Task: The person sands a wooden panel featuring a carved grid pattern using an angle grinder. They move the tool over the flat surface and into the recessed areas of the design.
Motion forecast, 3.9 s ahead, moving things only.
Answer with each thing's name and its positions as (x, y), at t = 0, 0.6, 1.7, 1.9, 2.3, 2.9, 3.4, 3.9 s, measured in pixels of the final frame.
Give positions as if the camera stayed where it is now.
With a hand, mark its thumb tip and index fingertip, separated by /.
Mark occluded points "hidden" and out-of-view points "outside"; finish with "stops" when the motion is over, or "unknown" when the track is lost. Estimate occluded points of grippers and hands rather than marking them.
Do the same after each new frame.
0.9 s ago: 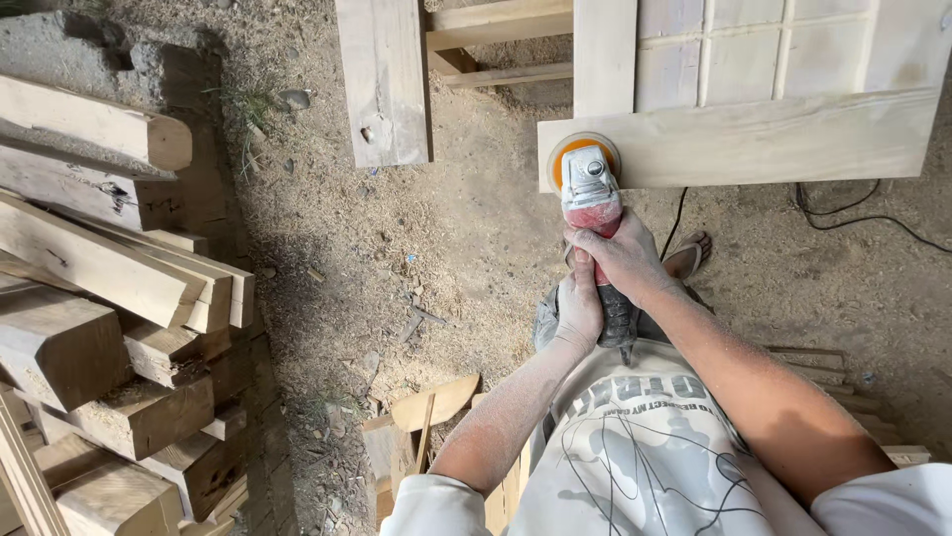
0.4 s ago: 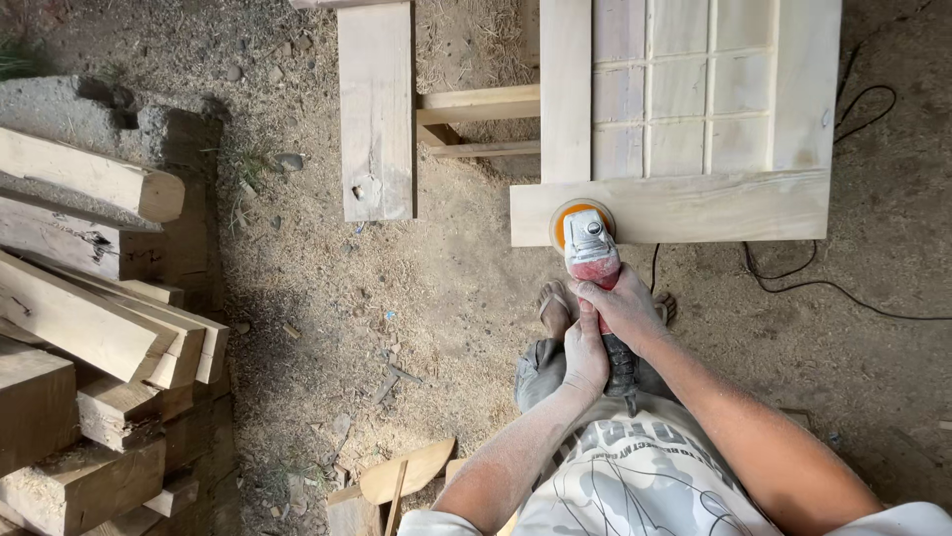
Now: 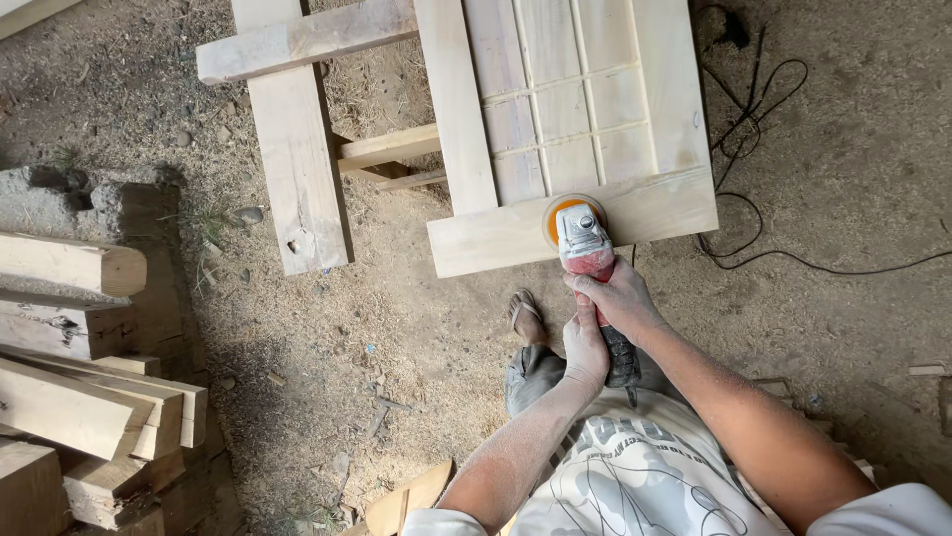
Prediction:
red angle grinder with orange sanding disc: (589, 262) (685, 243) (626, 256) (671, 250) (677, 254) (485, 300) (536, 291) (620, 278)
left hand: (580, 299)/(608, 313) (670, 276)/(686, 296) (616, 291)/(639, 315) (660, 283)/(678, 302) (661, 285)/(670, 308) (479, 333)/(513, 341) (529, 326)/(559, 335) (611, 314)/(635, 329)
right hand: (570, 281)/(591, 268) (666, 254)/(675, 248) (608, 270)/(623, 257) (654, 260)/(666, 249) (655, 259)/(661, 252) (462, 318)/(483, 300) (516, 311)/(536, 294) (602, 296)/(618, 282)

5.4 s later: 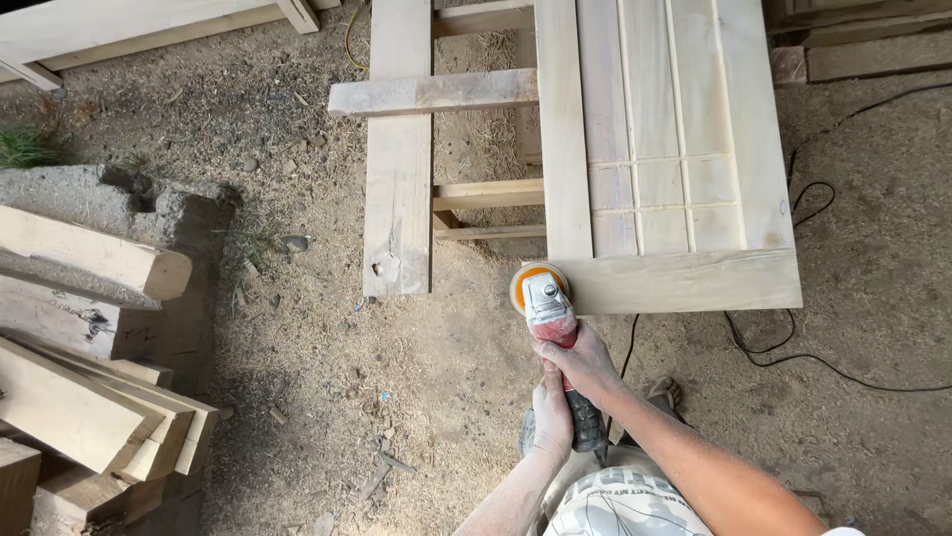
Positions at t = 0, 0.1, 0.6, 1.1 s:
red angle grinder with orange sanding disc: (555, 329) (576, 312) outside outside
left hand: (551, 359)/(577, 370) (581, 365)/(590, 357) (861, 438)/(864, 372) outside
right hand: (541, 342)/(559, 324) (563, 327)/(575, 310) outside/(951, 305) outside

